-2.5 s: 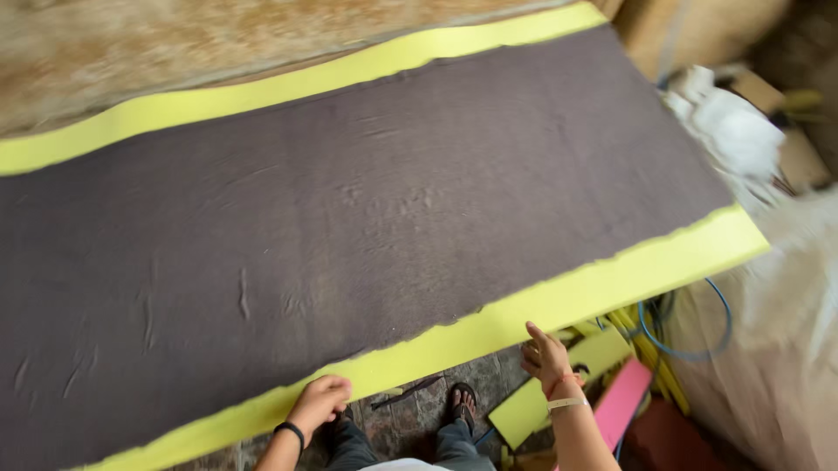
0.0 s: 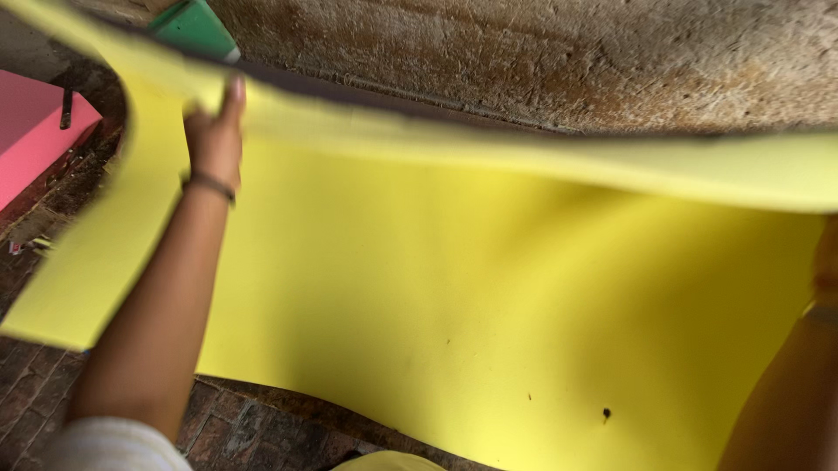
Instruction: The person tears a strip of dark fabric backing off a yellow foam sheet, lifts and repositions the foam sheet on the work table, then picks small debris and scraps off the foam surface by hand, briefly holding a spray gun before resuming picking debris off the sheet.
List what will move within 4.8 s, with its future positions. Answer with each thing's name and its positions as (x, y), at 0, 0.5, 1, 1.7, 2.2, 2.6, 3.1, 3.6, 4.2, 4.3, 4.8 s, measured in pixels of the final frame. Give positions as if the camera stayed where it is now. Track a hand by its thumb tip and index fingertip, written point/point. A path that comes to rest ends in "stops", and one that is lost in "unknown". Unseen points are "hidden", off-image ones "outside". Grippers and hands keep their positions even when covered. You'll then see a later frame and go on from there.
large yellow foam sheet with dark fabric backing: (445, 249) (428, 295) (391, 291) (345, 261) (401, 322) (477, 338) (479, 285) (444, 323) (485, 266) (497, 260) (482, 271)
small yellow foam scrap: hidden (345, 149) (345, 149) (342, 156) (470, 288) hidden hidden hidden hidden hidden hidden
left hand: (237, 91)/(204, 110) (306, 276)/(294, 306) (329, 248)/(314, 263) (336, 258)/(335, 271) (334, 267)/(322, 272) (323, 315)/(317, 303) (262, 348)/(264, 354) (219, 384)/(224, 388) (193, 349)/(216, 323) (288, 385)/(272, 347) (482, 358)/(478, 344)
right hand: (787, 218)/(801, 199) (641, 365)/(652, 361) (404, 226)/(411, 209) (334, 149)/(343, 148) (472, 317)/(474, 304) outside (545, 460)/(541, 465) outside (557, 373)/(568, 363) (557, 356)/(577, 339) (624, 417)/(664, 394)

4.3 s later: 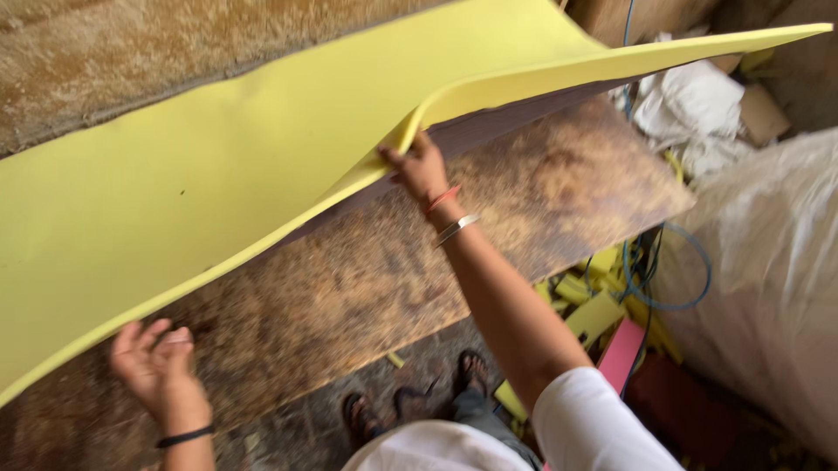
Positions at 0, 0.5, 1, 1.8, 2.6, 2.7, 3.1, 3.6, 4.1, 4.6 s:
large yellow foam sheet with dark fabric backing: (314, 137) (312, 145) (362, 180) (380, 177) stops
left hand: (176, 334)/(138, 322) (336, 198)/(326, 191) (417, 343)/(408, 316) (427, 364)/(414, 337) (429, 364)/(416, 342) (423, 359)/(412, 340) (442, 292)/(442, 285) (433, 261)/(438, 252) (430, 263)/(435, 263) (430, 269)/(438, 266)
right hand: (382, 150)/(393, 132) (447, 149)/(470, 122) (486, 312)/(476, 311) (450, 244)/(449, 245) (453, 248)/(449, 245) (456, 247)/(451, 245) (463, 254)/(460, 253) (460, 259)/(453, 258) (447, 250)/(444, 254) (451, 252)/(451, 256)

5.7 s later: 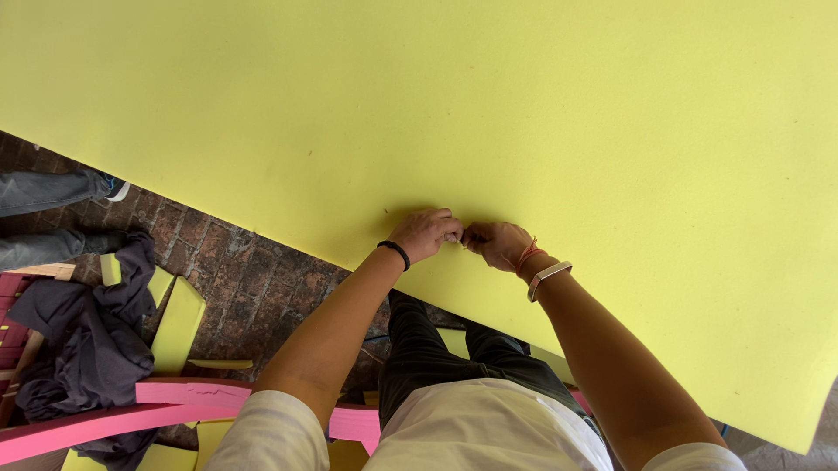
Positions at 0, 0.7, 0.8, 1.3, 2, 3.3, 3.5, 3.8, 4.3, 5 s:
right hand: (466, 243)/(467, 245) (479, 251)/(480, 244) (480, 253)/(478, 245) (471, 255)/(469, 251) (472, 256)/(468, 255) (467, 245)/(468, 246) (469, 236)/(471, 240) (474, 230)/(475, 228) (480, 232)/(476, 231) (472, 231)/(474, 230)

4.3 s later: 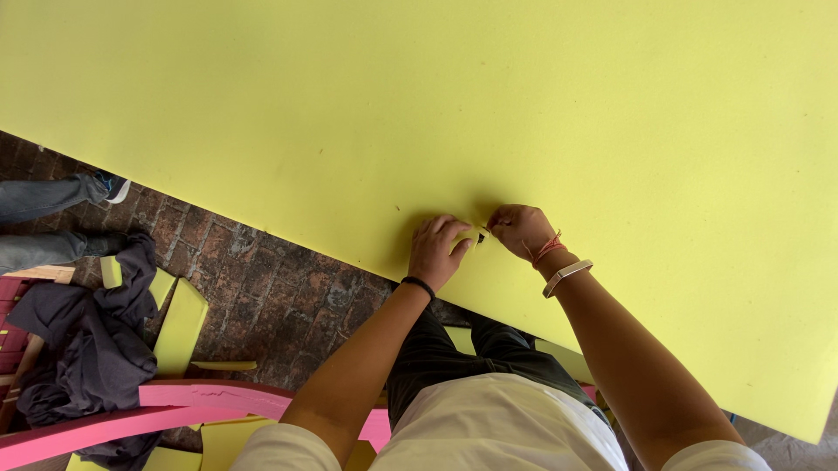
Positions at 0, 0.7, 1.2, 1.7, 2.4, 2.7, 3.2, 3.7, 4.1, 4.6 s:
left hand: (470, 243)/(466, 228) (470, 238)/(466, 230) (465, 233)/(464, 230) (459, 235)/(464, 230) (468, 237)/(464, 229) (467, 237)/(464, 228) (465, 240)/(465, 218) (459, 238)/(461, 217) (452, 239)/(458, 221) (452, 244)/(465, 228)
right hand: (494, 228)/(490, 227) (486, 227)/(488, 227) (484, 229)/(487, 226) (487, 220)/(496, 218) (480, 227)/(493, 217) (488, 214)/(494, 214) (483, 227)/(499, 216) (481, 231)/(482, 222) (479, 220)/(482, 214) (475, 210)/(489, 206)

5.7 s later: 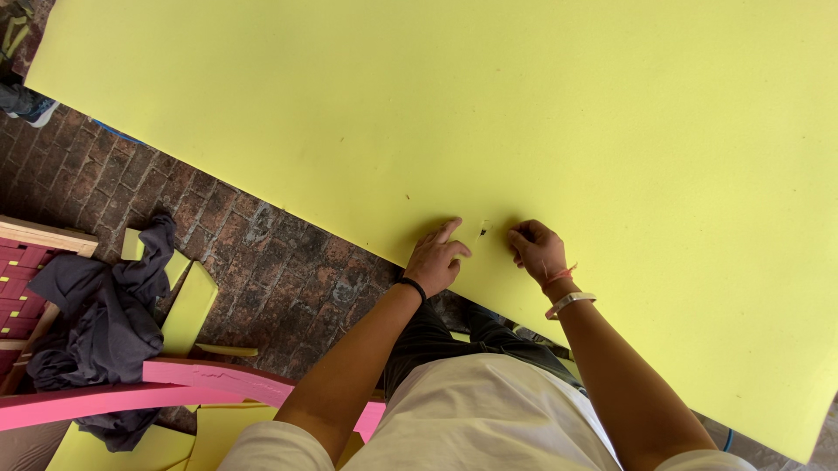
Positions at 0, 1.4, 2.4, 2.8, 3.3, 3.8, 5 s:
left hand: (455, 262)/(465, 252) (479, 265)/(472, 222) (438, 295)/(464, 265) (437, 294)/(469, 260) (451, 276)/(483, 254) (444, 277)/(474, 252) (388, 250)/(392, 234)
right hand: (511, 231)/(510, 236) (503, 248)/(507, 229) (464, 275)/(491, 253) (464, 280)/(491, 261) (468, 286)/(490, 262) (471, 281)/(494, 253) (448, 237)/(458, 207)

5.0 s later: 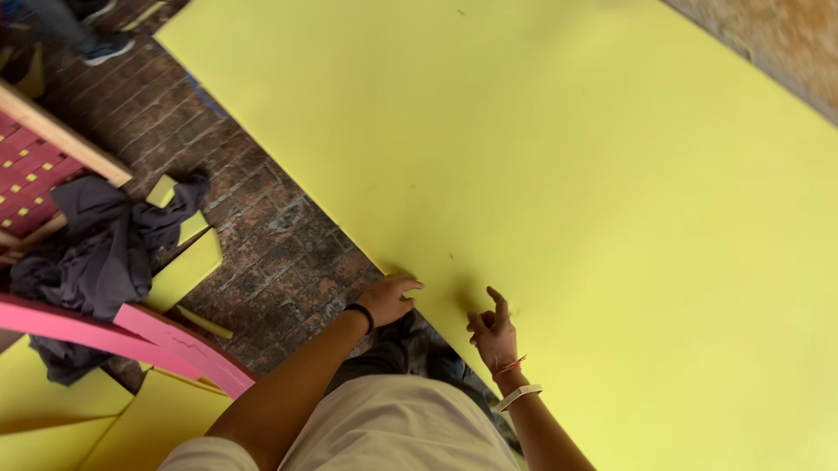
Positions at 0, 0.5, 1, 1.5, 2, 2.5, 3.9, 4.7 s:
metal spray gun with cup: hidden outside outside outside outside outside (296, 282) (522, 439)
blue air hose: (203, 96) (203, 96) (203, 96) (203, 96) (215, 72) (216, 103) (304, 339) (344, 385)
left hand: (411, 302)/(420, 288) (279, 216)/(286, 208) (215, 140)/(227, 140) (191, 68)/(204, 72) outside outside (243, 242)/(252, 242) (504, 352)/(501, 348)
right hand: (471, 313)/(487, 289) (364, 218)/(373, 203) (306, 125)/(313, 118) (240, 11)/(247, 9) outside outside (329, 310)/(339, 311) (469, 414)/(499, 416)

